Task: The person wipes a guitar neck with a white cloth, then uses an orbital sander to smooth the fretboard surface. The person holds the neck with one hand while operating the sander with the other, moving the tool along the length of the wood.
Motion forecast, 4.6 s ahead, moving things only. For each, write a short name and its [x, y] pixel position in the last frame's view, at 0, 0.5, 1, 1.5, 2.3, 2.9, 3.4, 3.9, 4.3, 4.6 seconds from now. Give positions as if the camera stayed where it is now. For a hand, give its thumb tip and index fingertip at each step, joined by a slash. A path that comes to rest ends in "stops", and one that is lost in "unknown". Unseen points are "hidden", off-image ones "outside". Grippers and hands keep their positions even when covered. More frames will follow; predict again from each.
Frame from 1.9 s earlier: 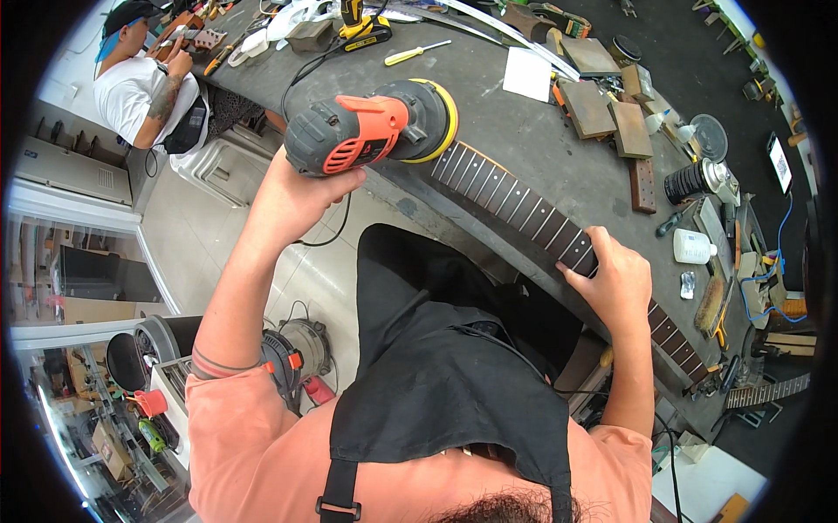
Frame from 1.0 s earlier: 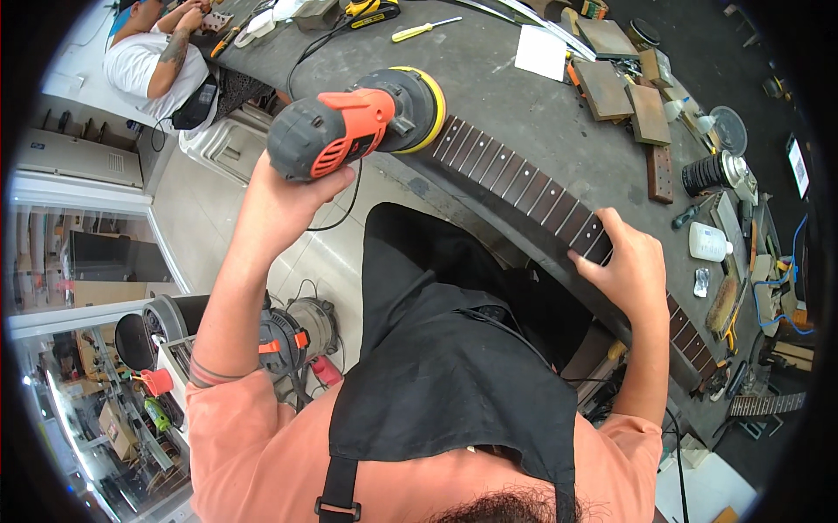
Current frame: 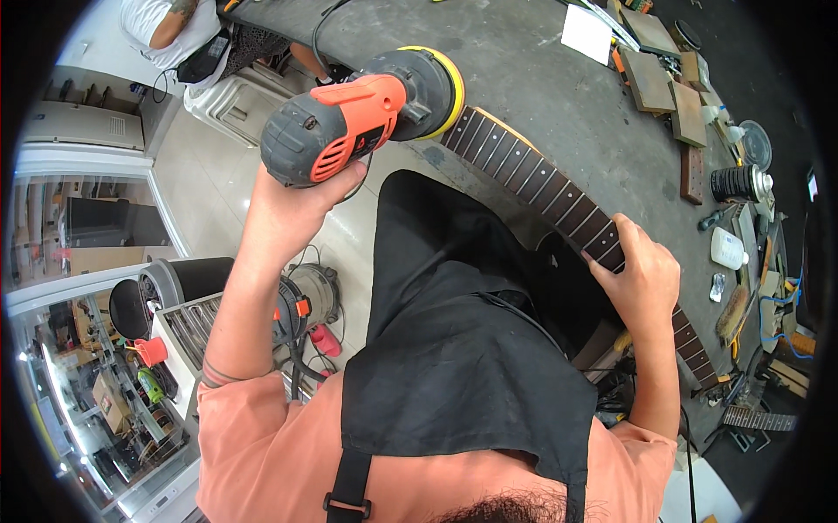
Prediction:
orange and black orbital sander: [365, 114] [366, 143] [361, 153] [366, 163] [386, 161] [381, 118] [394, 116] [377, 158] [371, 167] [367, 166]
left hand: [361, 165]/[353, 137] [361, 190]/[352, 168] [359, 202]/[354, 199] [367, 219]/[361, 207] [374, 218]/[367, 148] [366, 170]/[358, 142] [376, 180]/[368, 132] [371, 208]/[361, 190] [365, 218]/[357, 202] [364, 224]/[352, 195]

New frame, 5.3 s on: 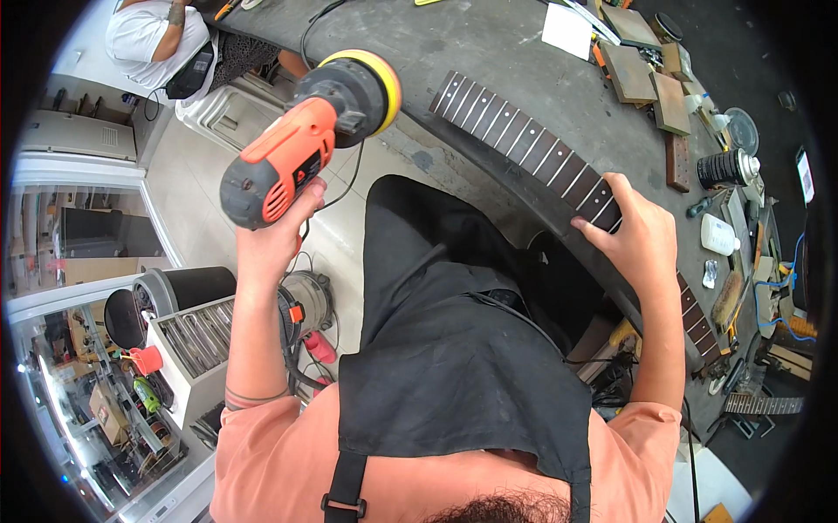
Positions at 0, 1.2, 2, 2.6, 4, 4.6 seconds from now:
orange and black orbital sander: [306, 136] [366, 111] [414, 129] [381, 107] [332, 81] [352, 98]
guitar neck with dark fretboard: [592, 196] [587, 200] [585, 205] [583, 203] [575, 205] [573, 207]
left hand: [316, 186]/[311, 161] [361, 178]/[350, 134] [396, 170]/[390, 120] [375, 176]/[368, 116] [338, 137]/[331, 130] [355, 146]/[349, 138]

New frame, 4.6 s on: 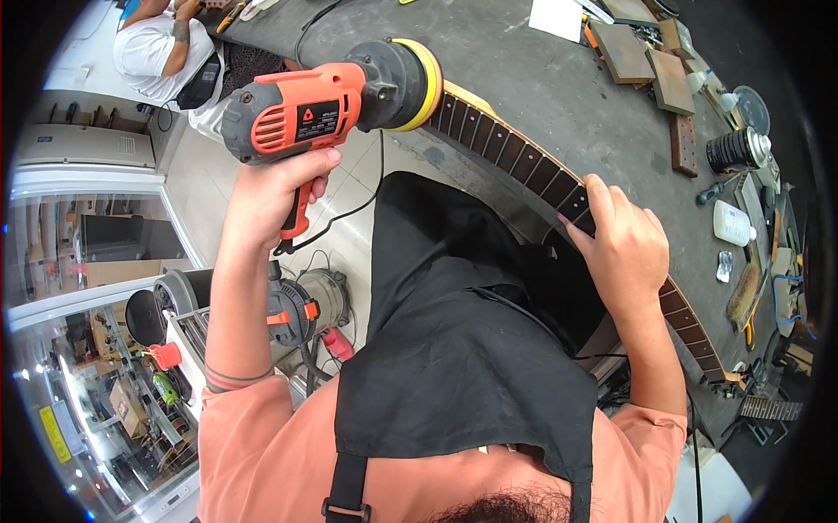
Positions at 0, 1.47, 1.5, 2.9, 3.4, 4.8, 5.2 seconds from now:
orange and black orbital sander: [330, 102] [362, 119] [357, 118] [368, 144] [309, 89] [632, 144] [634, 139]
guitar neck with dark fretboard: [570, 196] [570, 198] [570, 198] [588, 185] [692, 283] stops
left hand: [335, 148]/[332, 140] [374, 184]/[361, 160] [366, 181]/[353, 164] [373, 204]/[346, 135] [331, 154]/[326, 131] [598, 208]/[601, 190] [602, 203]/[608, 183]
right hand: [574, 223]/[593, 183] [576, 226]/[592, 187] [577, 226]/[592, 187] [576, 209]/[599, 169] [574, 209]/[610, 165] [626, 451]/[625, 446] [647, 507]/[642, 506]

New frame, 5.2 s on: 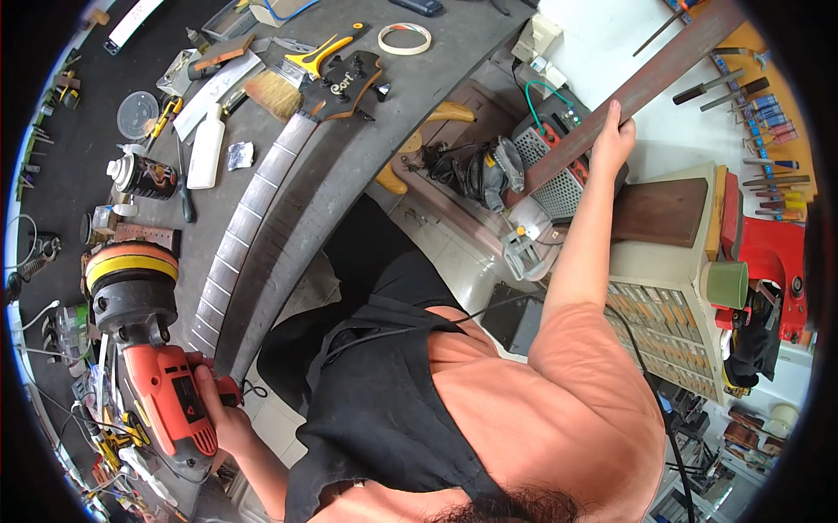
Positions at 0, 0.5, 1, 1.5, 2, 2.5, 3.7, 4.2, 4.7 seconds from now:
orange and black orbital sander: [155, 362] [155, 373] [152, 400] [156, 395] [163, 385] [147, 365] stops
long reddish-brown wooden plank: [628, 98] [645, 139] [554, 36] [541, 30] outside [558, 60] stops
left hand: [198, 370]/[190, 359] [196, 378]/[186, 365] [197, 400]/[185, 388] [199, 395]/[187, 384] [201, 385]/[199, 378] [193, 377]/[185, 366] [197, 373]/[190, 360] [197, 376]/[192, 363] [207, 380]/[190, 365]
right hand: [613, 102]/[615, 105] [686, 94]/[676, 91] [592, 1]/[584, 9] [568, 9]/[563, 17] [551, 32]/[549, 34] [555, 73]/[562, 72] [559, 148]/[550, 148] [561, 151]/[553, 150] [560, 148]/[557, 145]

